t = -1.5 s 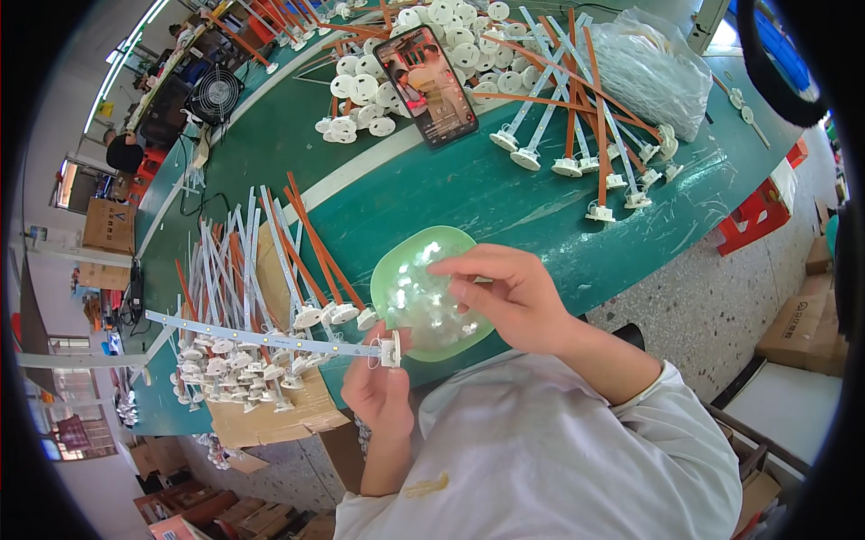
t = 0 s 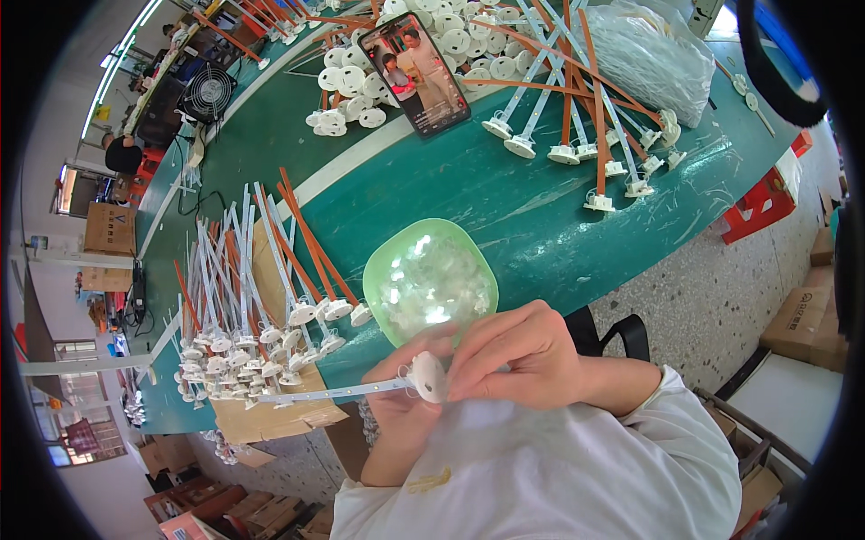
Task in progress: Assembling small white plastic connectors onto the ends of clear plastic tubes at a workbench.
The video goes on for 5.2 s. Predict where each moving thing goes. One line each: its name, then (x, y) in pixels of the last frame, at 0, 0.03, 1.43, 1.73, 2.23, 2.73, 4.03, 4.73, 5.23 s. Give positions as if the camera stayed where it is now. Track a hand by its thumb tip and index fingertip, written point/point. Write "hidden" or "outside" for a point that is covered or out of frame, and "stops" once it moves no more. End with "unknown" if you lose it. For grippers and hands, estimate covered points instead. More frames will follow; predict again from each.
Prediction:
LED strip with white round base: (345, 391) (341, 391) (329, 395) (332, 378) (303, 358) (253, 285) hidden hidden hidden
LED strip with white round base: (599, 105) (599, 105) (599, 105) (599, 105) (599, 105) (599, 104) (345, 264) (285, 289) (272, 377)
left hand: (438, 406)/(422, 335) (438, 407)/(425, 335) (451, 419)/(434, 371) (443, 414)/(437, 366) (434, 394)/(426, 351) (286, 344)/(277, 343) (461, 400)/(470, 357) (414, 396)/(404, 356) (406, 389)/(386, 345)
right hand: (466, 392)/(460, 390) (467, 393)/(461, 391) (471, 386)/(461, 390) (469, 382)/(459, 384) (482, 375)/(484, 366) (602, 225)/(598, 205) (480, 379)/(475, 377) (450, 358)/(432, 345) (463, 325)/(449, 318)

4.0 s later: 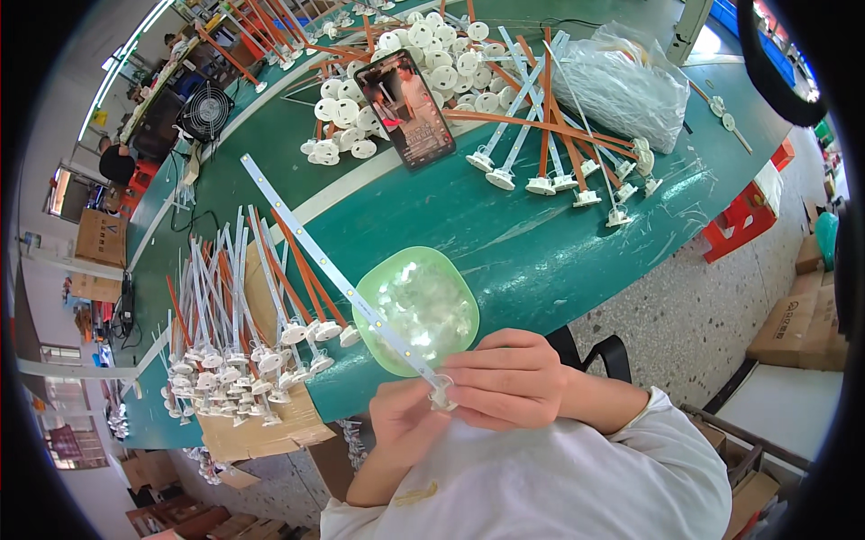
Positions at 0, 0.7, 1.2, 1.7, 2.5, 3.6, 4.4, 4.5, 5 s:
LED strip with white round base: (341, 283) (281, 305) (265, 388) (271, 380) (271, 379) (277, 405) (285, 412) (290, 399) (304, 388)
left hand: (446, 414)/(453, 374) (401, 411)/(391, 373) (393, 405)/(374, 363) (403, 402)/(377, 356) (398, 469)/(383, 397) (363, 437)/(366, 435) (381, 483)/(366, 418) (385, 436)/(372, 385) (406, 424)/(398, 374)
right hand: (463, 393)/(458, 391) (435, 374)/(418, 361) (447, 345)/(434, 339) (431, 332)/(425, 326) (421, 381)/(428, 373) (420, 395)/(410, 390) (445, 405)/(442, 401) (448, 399)/(445, 396) (439, 401)/(430, 396)

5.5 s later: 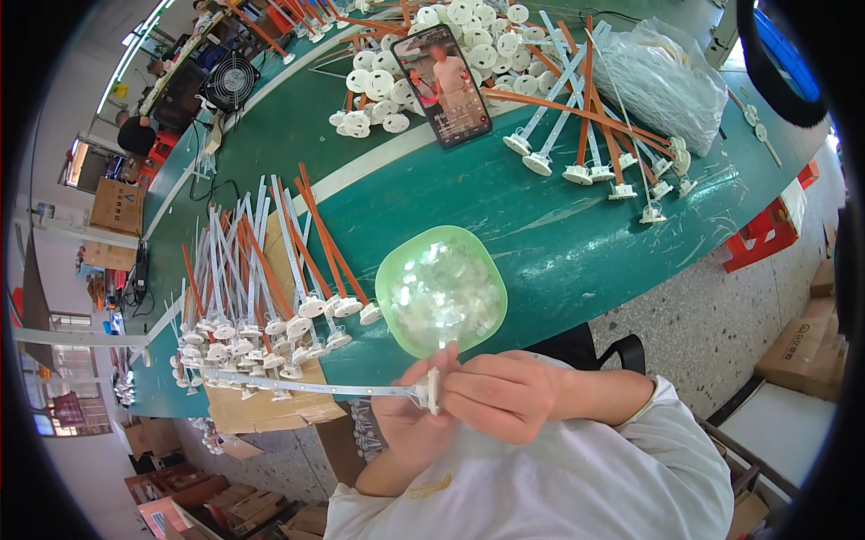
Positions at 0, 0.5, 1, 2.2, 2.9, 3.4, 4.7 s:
LED strip with white round base: (324, 389) (316, 347) (262, 234) hidden hidden hidden hidden
LED strip with white round base: (587, 113) (587, 113) (587, 113) (466, 206) (375, 243) (272, 287) (272, 289)
left hand: (444, 426)/(427, 359) (442, 408)/(430, 354) (347, 334)/(347, 314) (514, 413)/(527, 373) (453, 379)/(462, 335) (392, 393)/(390, 343) (398, 369)/(388, 310)
right hand: (461, 393)/(453, 389) (468, 387)/(462, 387) (568, 229)/(561, 217) (499, 353)/(485, 337) (476, 364)/(462, 358) (459, 349)/(435, 332) (444, 323)/(435, 314)

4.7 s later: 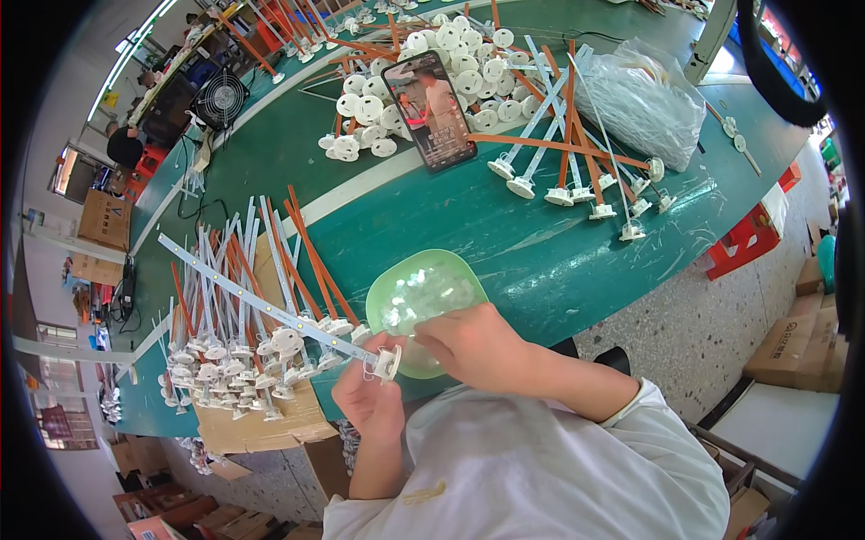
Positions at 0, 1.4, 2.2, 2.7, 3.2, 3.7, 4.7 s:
LED strip with white round base: (270, 310) (327, 402) (342, 396) (327, 400) (242, 293) (242, 286) hidden
LED strip with white round base: (562, 146) (562, 146) (562, 146) (562, 146) (562, 146) (564, 162) (674, 82)
LED strip with white round base: (607, 142) (607, 142) (607, 142) (607, 142) (607, 142) (607, 142) (664, 169)
left hand: (391, 387)/(379, 331) (435, 422)/(413, 354) (455, 424)/(442, 364) (458, 435)/(441, 367) (347, 363)/(332, 333) (265, 340)/(253, 341) (313, 354)/(302, 344)
right hand: (433, 343)/(424, 333) (456, 392)/(449, 390) (470, 398)/(468, 397) (473, 397)/(465, 398) (542, 266)/(542, 262) (657, 168)/(651, 155) (686, 146)/(684, 137)

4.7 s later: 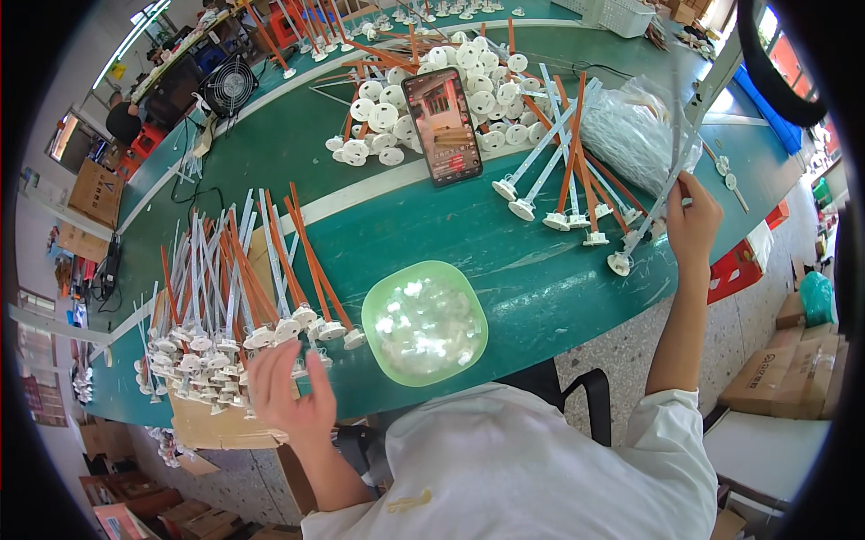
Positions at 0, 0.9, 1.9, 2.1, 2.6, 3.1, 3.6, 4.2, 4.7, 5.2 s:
LED strip with white round base: (677, 121) (665, 101) (597, 137) stops
LED strip with white round base: (661, 202) (631, 272) (377, 246) (437, 220) (358, 228) (361, 247) (347, 248) (273, 251) (256, 268) (243, 288)
left hand: (305, 353)/(295, 343) (613, 331)/(628, 274) (470, 356)/(466, 303) (436, 393)/(426, 340) (419, 385)/(419, 339) (424, 379)/(423, 339) (419, 391)/(413, 350) (379, 381)/(372, 342) (383, 379)/(370, 334) (383, 371)/(358, 331)
right hand: (681, 182)/(680, 174) (651, 125)/(659, 131) (465, 391)/(465, 378) (457, 367)/(457, 362) (446, 342)/(443, 326) (453, 366)/(442, 365) (458, 374)/(435, 373) (446, 356)/(427, 341) (424, 353)/(423, 349) (435, 352)/(438, 348)

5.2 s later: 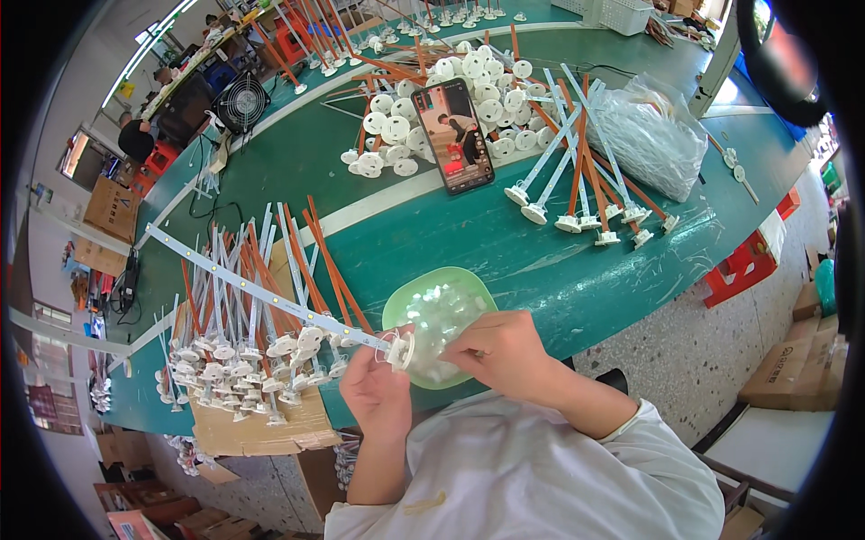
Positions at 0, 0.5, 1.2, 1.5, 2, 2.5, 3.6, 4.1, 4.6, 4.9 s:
LED strip with white round base: (268, 297) (288, 293) (295, 299) (299, 299) (303, 298) (298, 312) (335, 344) (330, 345) (329, 363) (337, 359)
left hand: (403, 375)/(379, 337) (406, 396)/(401, 345) (397, 395)/(394, 341) (409, 396)/(402, 342) (429, 404)/(419, 346) (392, 430)/(397, 358) (448, 388)/(425, 341) (454, 391)/(429, 356) (452, 417)/(430, 372) (461, 401)/(438, 361)
right hand: (454, 355)/(457, 351) (438, 373)/(447, 367) (443, 372)/(440, 367) (445, 398)/(431, 391) (443, 399)/(436, 393) (452, 382)/(450, 376) (472, 372)/(472, 367) (472, 381)/(468, 377) (474, 393)/(468, 389) (479, 382)/(476, 379)

